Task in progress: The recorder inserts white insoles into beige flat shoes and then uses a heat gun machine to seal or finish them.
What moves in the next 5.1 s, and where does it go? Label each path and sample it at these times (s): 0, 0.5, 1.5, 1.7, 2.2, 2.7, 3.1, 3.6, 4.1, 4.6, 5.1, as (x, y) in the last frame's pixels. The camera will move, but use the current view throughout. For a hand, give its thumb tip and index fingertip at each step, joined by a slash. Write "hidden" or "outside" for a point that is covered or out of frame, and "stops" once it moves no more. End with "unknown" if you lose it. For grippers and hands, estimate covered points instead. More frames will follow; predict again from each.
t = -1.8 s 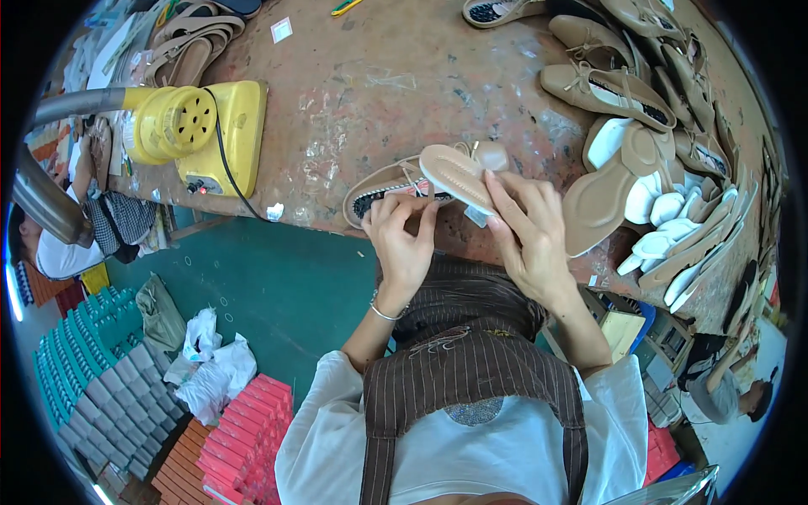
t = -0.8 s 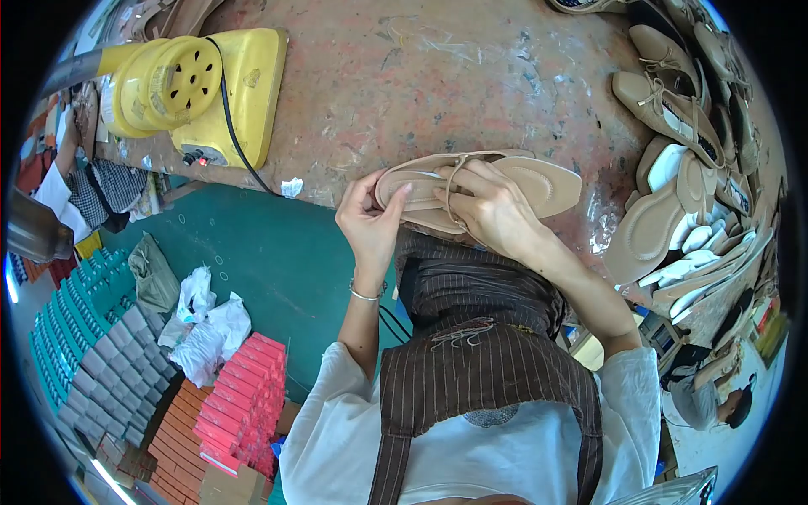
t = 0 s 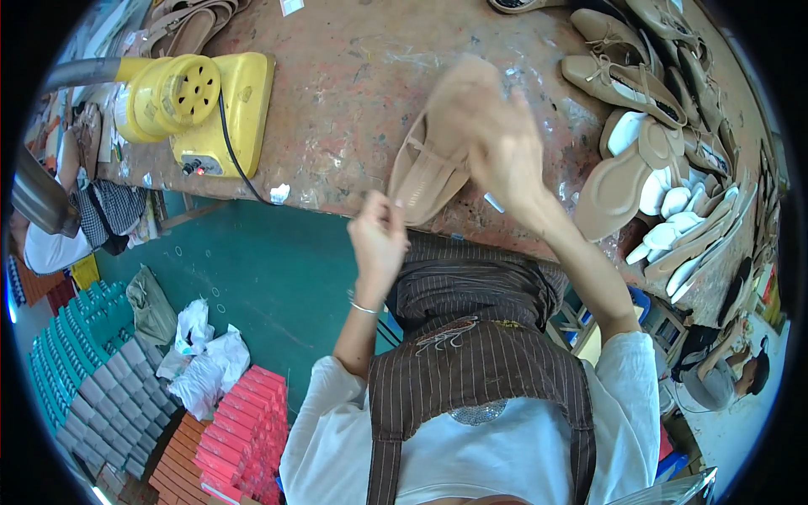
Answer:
beige flat shoe with bow: (432, 158) (433, 127) (438, 129) (438, 129) (438, 129) (438, 129) (438, 129) (413, 117) (322, 103) stops
beige flat shoe with bow: (625, 88) (625, 88) (625, 88) (625, 88) (625, 88) (625, 88) (625, 88) (625, 88) (625, 88) (604, 82) (442, 188)
beige and white insole: (442, 136) (450, 158) (447, 152) (439, 140) (442, 126) (443, 126) (428, 120) (409, 114) (325, 111) stops
beige and white insole: (624, 183) (624, 183) (624, 183) (624, 183) (624, 183) (624, 183) (624, 183) (624, 183) (595, 168) (607, 190) (615, 185)
left hand: (399, 196)/(396, 209) (486, 227)/(479, 200) (473, 221)/(473, 194) (476, 220)/(475, 193) (481, 225)/(478, 199) (477, 226)/(477, 198) (475, 226)/(474, 203) (434, 202)/(429, 178) (576, 95)/(600, 74) (570, 90)/(566, 83) (457, 192)/(443, 170)
right hand: (476, 139)/(462, 114) (449, 171)/(439, 141) (468, 164)/(434, 138) (456, 147)/(424, 121) (449, 152)/(449, 115) (441, 139)/(441, 105) (434, 132)/(434, 108) (447, 172)/(429, 145) (621, 160)/(617, 158) (631, 184)/(628, 170) (636, 174)/(633, 169)

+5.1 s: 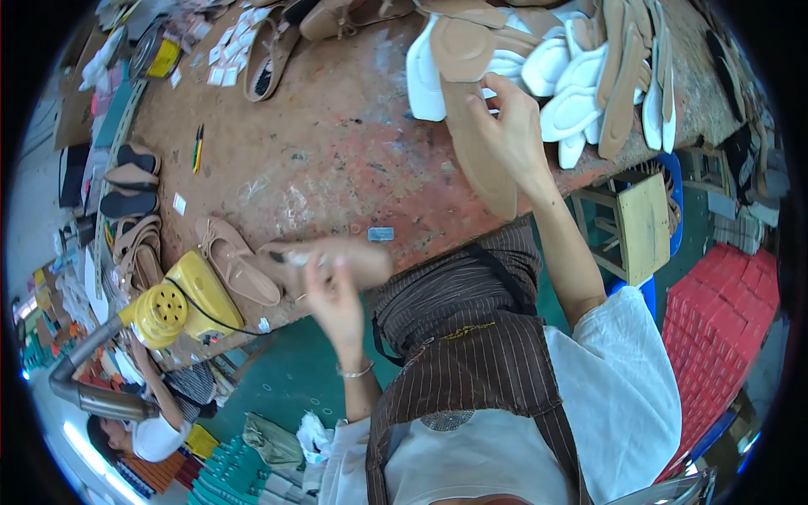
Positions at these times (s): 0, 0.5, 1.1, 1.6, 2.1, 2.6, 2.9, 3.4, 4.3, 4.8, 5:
beige flat shoe with bow: (326, 265) (337, 227) (337, 227) (349, 231) (341, 236) (338, 244) (340, 245) (330, 230) (310, 201) stops
beige and white insole: (473, 120) (483, 189) (558, 200) (445, 203) (363, 222) (359, 228) (361, 226) (351, 205) (319, 194) (320, 189) (311, 190)
left hand: (340, 257)/(327, 247) (401, 163)/(382, 145) (282, 190)/(265, 182) (323, 269)/(305, 263) (333, 262)/(308, 250) (326, 251)/(316, 248) (316, 250)/(316, 249) (319, 256)/(324, 263) (420, 244)/(401, 227) (414, 248)/(399, 227) (410, 247)/(394, 224)
right hand: (470, 95)/(469, 91) (471, 136)/(456, 126) (555, 162)/(511, 162) (439, 224)/(415, 204) (364, 244)/(356, 241) (361, 249)/(350, 242) (367, 254)/(337, 253) (379, 224)/(358, 216) (331, 204)/(313, 191) (328, 200)/(307, 180) (331, 193)/(314, 173)

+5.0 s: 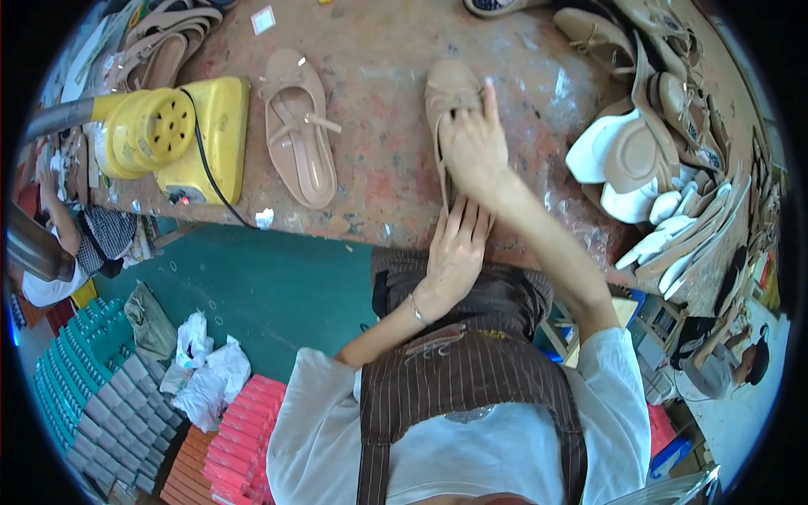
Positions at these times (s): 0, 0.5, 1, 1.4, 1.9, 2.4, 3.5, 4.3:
beige flat shoe with bow: (454, 136) (436, 109) (292, 113) (286, 127) stops
beige flat shoe with bow: (502, 5) (502, 5) (502, 5) (502, 5) (478, 70) (482, 121) (482, 121) (441, 190)
beige and white insole: (454, 125) (431, 109) (290, 118) (290, 136) stops
beige and white insole: (648, 101) (648, 101) (648, 101) (648, 101) (667, 86) (725, 172) (558, 209) (458, 194)
beige and white insole: (633, 155) (633, 155) (591, 142) (595, 146) (624, 209) (625, 246) (656, 182) (656, 182)
beige and white insole: (590, 149) (590, 149) (590, 149) (590, 149) (618, 210) (615, 199) (645, 173) (645, 173)
left hand: (481, 239)/(482, 209) (455, 183)/(443, 162) (323, 174)/(309, 178) (495, 49)/(492, 21) (447, 108)/(445, 95) (653, 221)/(640, 156) (419, 223)/(416, 199) (386, 190)/(373, 179)
right hand: (452, 139)/(448, 107) (509, 181)/(492, 160) (619, 102)/(631, 107) (622, 98)/(638, 108) (659, 124)/(662, 106) (679, 175)/(677, 143) (542, 225)/(533, 196) (445, 210)/(426, 195)

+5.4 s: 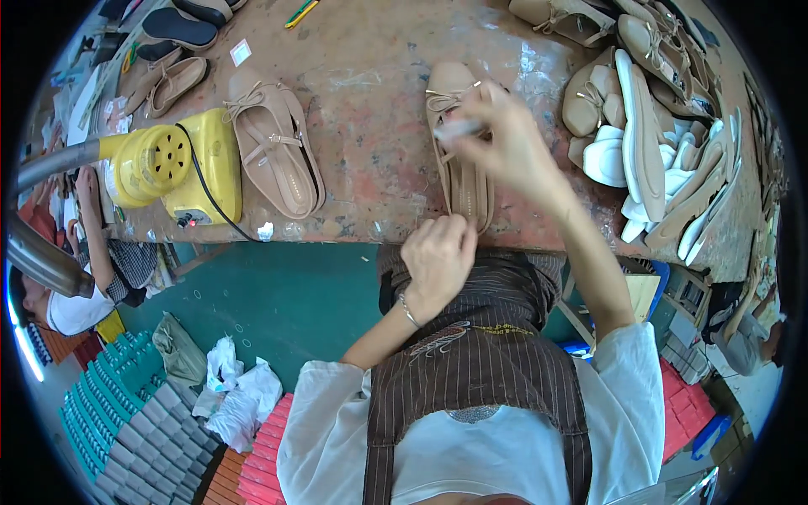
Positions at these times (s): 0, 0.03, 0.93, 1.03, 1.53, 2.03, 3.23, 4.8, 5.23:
beige flat shoe with bow: (460, 149) (461, 147) (460, 136) (460, 136) (439, 115) (252, 128) (258, 137) stops
beige flat shoe with bow: (654, 56) (654, 56) (654, 56) (654, 56) (654, 56) (654, 56) (629, 35) (461, 207) (477, 204)
beige and white insole: (463, 151) (465, 156) (463, 133) (461, 133) (443, 113) (253, 131) hidden (262, 149) (262, 149)
beige and white insole: (645, 139) (645, 139) (645, 139) (645, 139) (645, 139) (652, 130) (668, 220) (482, 196) (494, 192)
beige and white insole: (627, 130) (627, 130) (627, 130) (627, 130) (627, 130) (630, 107) (522, 63) stops
left hand: (472, 233)/(460, 231) (481, 237)/(469, 231) (484, 229)/(482, 200) (480, 228)/(477, 200) (465, 174)/(454, 164) (291, 175)/(273, 168) (586, 15)/(600, 19) (413, 205)/(396, 194) (402, 192)/(402, 196)
right hand: (477, 137)/(474, 110) (464, 165)/(459, 131) (457, 139)/(453, 98) (456, 148)/(453, 113) (532, 132)/(527, 109) (635, 146)/(664, 134) (689, 229)/(667, 193) (466, 224)/(456, 207) (461, 229)/(427, 215)

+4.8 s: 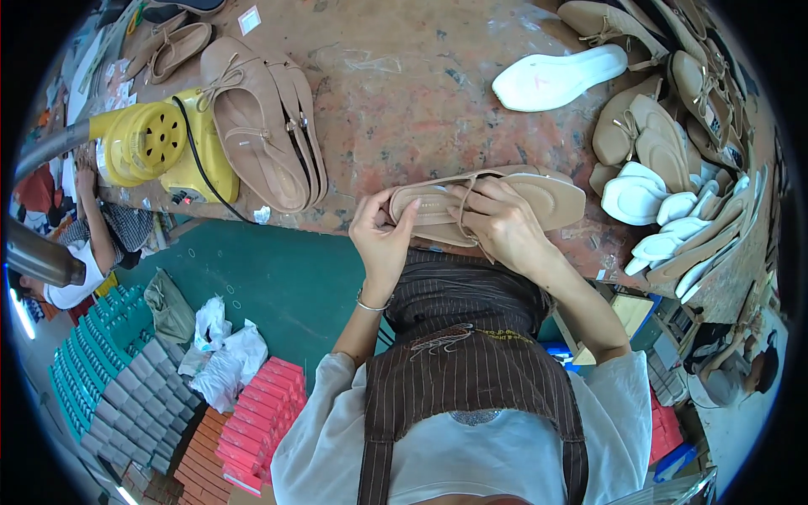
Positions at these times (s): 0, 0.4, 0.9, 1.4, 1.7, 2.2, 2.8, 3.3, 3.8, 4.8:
beige flat shoe with bow: (313, 133) (313, 133) (313, 133) (313, 133) (313, 133) (313, 133) (313, 133) (313, 133) (313, 133) (298, 97)
beige flat shoe with bow: (295, 131) (295, 131) (295, 131) (295, 131) (295, 131) (295, 131) (295, 131) (295, 131) (295, 131) (274, 99)
beige flat shoe with bow: (255, 129) (255, 129) (255, 129) (255, 129) (255, 129) (255, 129) (255, 129) (255, 129) (255, 129) (249, 97)
beige flat shoe with bow: (465, 208) (482, 210) (477, 183) (503, 147) (499, 155) (499, 155) (499, 155) (499, 155) (481, 162) (226, 115)
beige and white insole: (489, 205) (499, 203) (515, 188) (504, 205) (501, 171) (503, 159) (501, 161) (498, 179) (483, 184) (229, 132)
left hand: (414, 203)/(398, 188) (404, 189)/(403, 192) (414, 182)/(409, 186) (496, 256)/(496, 218) (501, 254)/(494, 217) (500, 255)/(501, 215) (499, 252)/(499, 211) (503, 253)/(497, 216) (458, 185)/(461, 186) (249, 155)/(264, 136)
right hand: (468, 231)/(459, 212) (461, 235)/(428, 216) (504, 204)/(492, 192) (493, 230)/(490, 209) (508, 184)/(507, 146) (498, 169)/(506, 138) (492, 154)/(503, 146) (513, 214)/(502, 176) (512, 210)/(523, 168) (275, 172)/(315, 98)

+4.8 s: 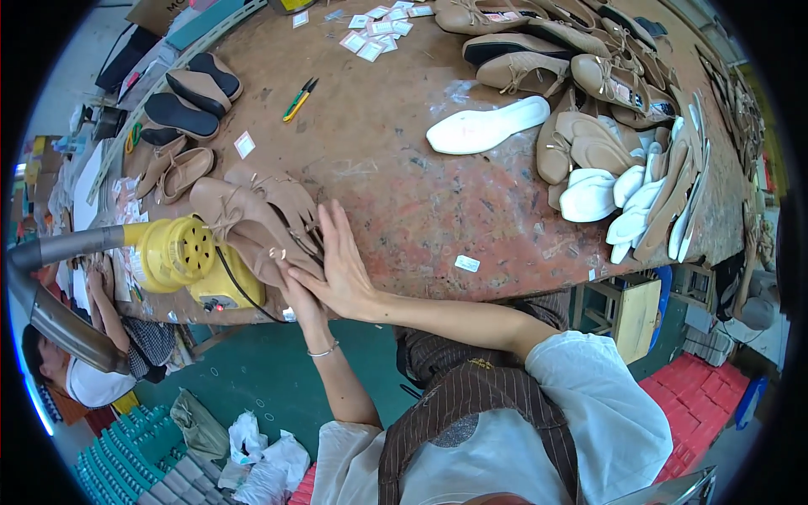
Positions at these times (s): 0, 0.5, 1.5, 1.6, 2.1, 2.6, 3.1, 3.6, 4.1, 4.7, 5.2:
beige flat shoe with bow: (303, 208) (282, 310) (163, 335) (169, 332) (154, 368) (220, 351) (228, 335) (199, 324) (182, 364) (313, 307) hidden
beige flat shoe with bow: (285, 212) (296, 289) (167, 348) (172, 348) (172, 386) (221, 357) (223, 345) (193, 339) (184, 376) (290, 312) hidden
beige flat shoe with bow: (265, 212) (312, 264) (173, 365) (178, 367) (184, 402) (221, 366) (216, 357) (189, 354) (182, 390) (266, 319) hidden
beige flat shoe with bow: (246, 230) (349, 224) (189, 380) (195, 384) (208, 418) (231, 379) (211, 372) (192, 375) (188, 413) (245, 351) (125, 133)
beige and white insole: (255, 242) (357, 233) hidden hidden hidden (228, 387) hidden hidden hidden hidden hidden
beige and white insole: (487, 126) (487, 126) (487, 126) (487, 126) (487, 126) (487, 126) (487, 126) (487, 126) (487, 126) (483, 125) (472, 133)
left hand: (273, 262)/(280, 246) (356, 366)/(298, 337) (208, 390)/(195, 398) (206, 398)/(194, 407) (221, 427)/(212, 432) (257, 391)/(258, 369) (234, 393)/(235, 360) (210, 387)/(207, 347) (196, 408)/(180, 362) (252, 349)/(243, 322) (135, 142)/(115, 161)
right hand: (300, 271)/(322, 206) (367, 277)/(358, 258) (202, 333)/(189, 353) (208, 336)/(208, 345) (202, 368)/(205, 378) (250, 391)/(232, 363) (357, 260)/(347, 255) (381, 211)/(371, 207) (393, 206)/(382, 203) (516, 144)/(501, 116) (504, 173)/(501, 125)

